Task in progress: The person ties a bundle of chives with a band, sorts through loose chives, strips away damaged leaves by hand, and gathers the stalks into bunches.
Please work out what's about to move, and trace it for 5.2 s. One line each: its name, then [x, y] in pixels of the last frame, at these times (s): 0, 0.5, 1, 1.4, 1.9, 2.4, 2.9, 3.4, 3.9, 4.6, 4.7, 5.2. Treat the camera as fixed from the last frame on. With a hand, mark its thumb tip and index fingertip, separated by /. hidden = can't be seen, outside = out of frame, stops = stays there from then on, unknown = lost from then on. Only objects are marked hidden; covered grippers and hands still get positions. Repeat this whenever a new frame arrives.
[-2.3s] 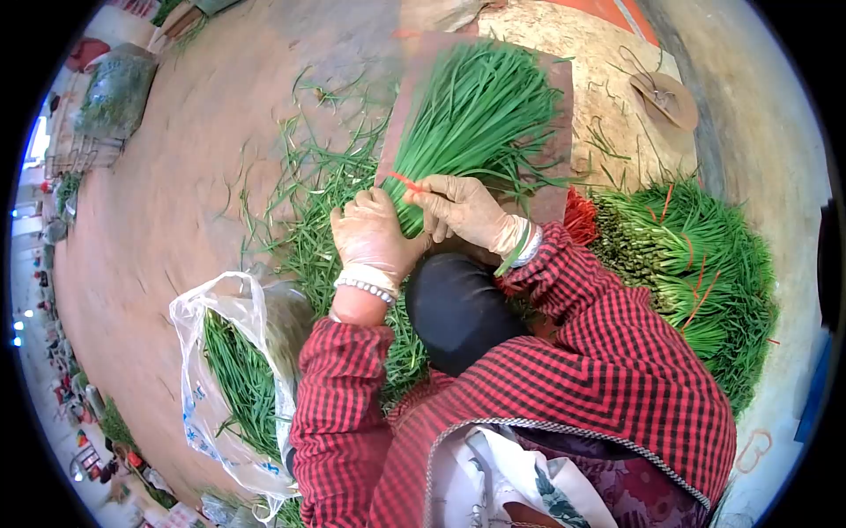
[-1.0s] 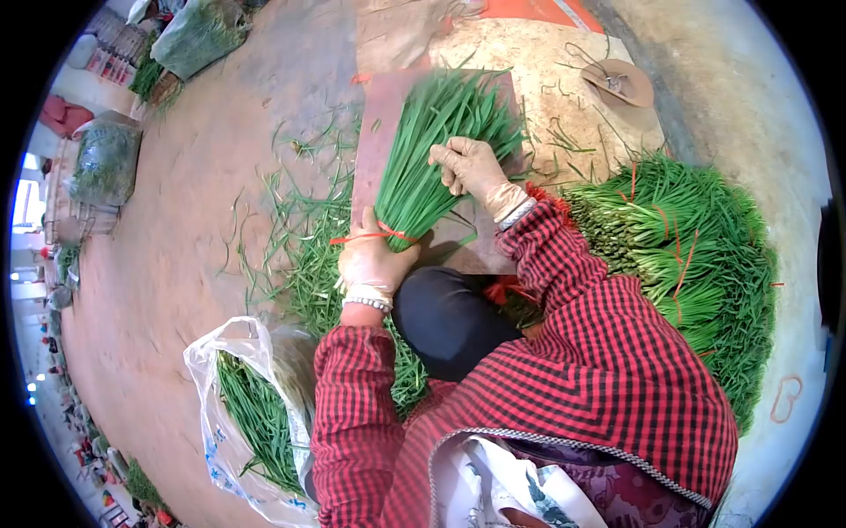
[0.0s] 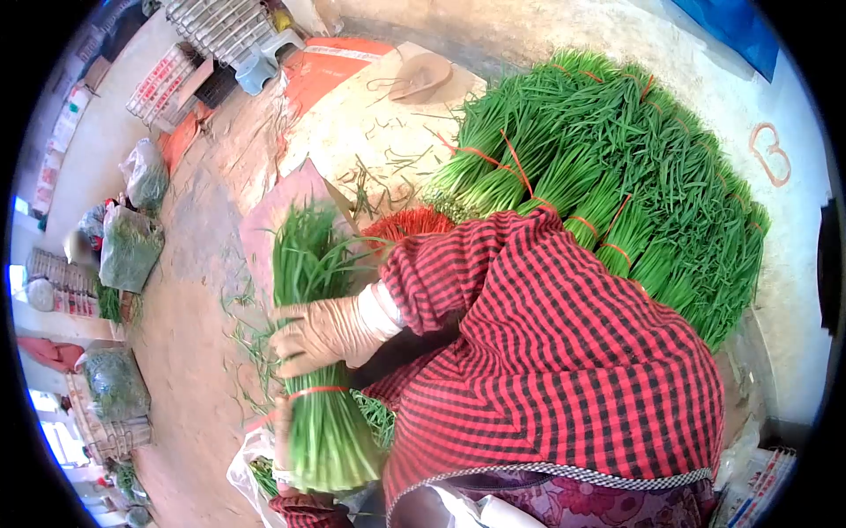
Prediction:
chive bundle tied with a red band: [317, 346] [464, 53] [564, 72] [555, 70] [552, 68] [562, 68] stops
left hand: [286, 401]/[298, 392] [251, 345]/[269, 337] [267, 402]/[279, 396] [267, 400]/[279, 391] [278, 428]/[288, 420] [288, 417]/[299, 414] [299, 420]/[307, 416] [302, 427]/[309, 424] [306, 416]/[315, 413] [339, 443]/[348, 441] [345, 440]/[353, 437] [347, 422]/[354, 421]
right hand: [339, 358]/[276, 370] outside [560, 85]/[577, 76] [508, 75]/[511, 57] [541, 57]/[541, 47] [551, 67]/[559, 69] [519, 89]/[525, 94] [537, 68]/[554, 66] [505, 92]/[509, 96] [417, 241]/[428, 238] [410, 245]/[420, 242] [400, 240]/[403, 239]

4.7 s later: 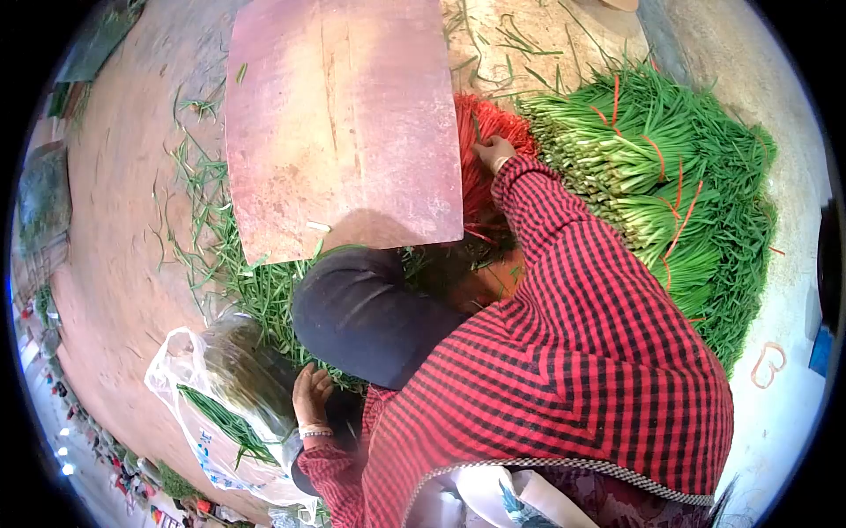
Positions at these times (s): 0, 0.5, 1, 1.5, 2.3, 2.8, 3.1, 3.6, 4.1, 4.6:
red tie strip: hidden hidden hidden [481, 181] [483, 169] [333, 90] [317, 141] stops
bunch of loose chives: hidden hidden hidden hidden [225, 417] [225, 417] [225, 417] [225, 417] [225, 417] [234, 400]
left hand: [304, 371]/[310, 362] [314, 355]/[319, 348] [271, 361]/[273, 346] [466, 220]/[470, 191] [468, 246]/[467, 236] [304, 158]/[296, 149] [212, 299]/[200, 276] [247, 419]/[216, 421] [253, 412]/[208, 412] [246, 393]/[198, 400]
right hand: [475, 145]/[485, 146] [484, 148]/[485, 145] [471, 145]/[475, 151] [477, 175]/[467, 178] [470, 196]/[469, 193] [470, 214]/[468, 208] [462, 276]/[462, 266] [201, 443]/[199, 438] [204, 418]/[195, 402] [217, 380]/[197, 355]

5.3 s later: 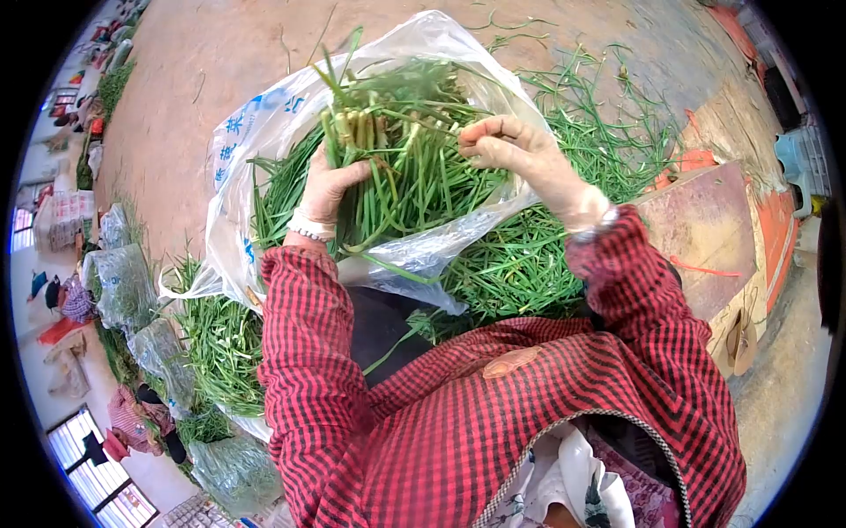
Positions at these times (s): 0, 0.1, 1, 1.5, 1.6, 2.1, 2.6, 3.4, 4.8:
bunch of loose chives: [390, 158] [395, 155] [375, 148] [161, 283] [134, 303] [374, 282] [614, 306] [534, 275] [562, 290]
left hand: [374, 166]/[367, 125] [385, 167]/[370, 122] [371, 176]/[354, 146] [86, 374]/[80, 344] [66, 406]/[55, 370] [204, 291]/[222, 247] [605, 337]/[639, 320] [602, 300]/[623, 294] [575, 309]/[582, 316]
right hand: [490, 134]/[472, 129] [483, 121]/[463, 118] [434, 104]/[418, 99] [408, 129]/[408, 116] [400, 127]/[399, 120] [402, 404]/[378, 224] [633, 340]/[627, 260] [559, 289]/[573, 260] [574, 356]/[581, 330]

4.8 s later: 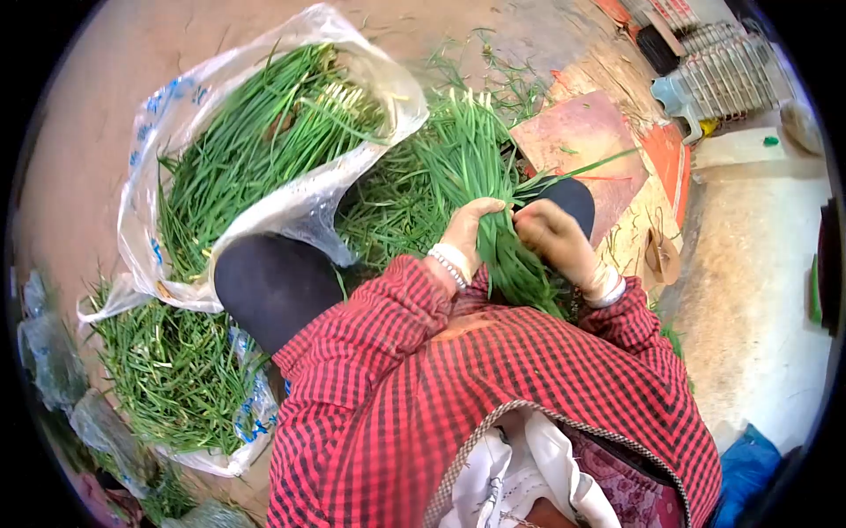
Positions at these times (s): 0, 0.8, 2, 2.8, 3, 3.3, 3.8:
bunch of loose chives: [482, 191] [387, 248] [336, 276] [371, 266] [382, 272] [382, 259] [384, 264]
left hand: [500, 203]/[508, 209] [364, 362]/[344, 290] [336, 382]/[358, 336] [381, 369]/[371, 333] [382, 369]/[368, 335] [379, 357]/[361, 328] [382, 356]/[364, 323]
right hand: [517, 231]/[512, 219] [453, 105]/[440, 102] [453, 188]/[442, 139] [472, 191]/[459, 161] [461, 178]/[455, 167] [462, 194]/[468, 186] [433, 200]/[436, 190]

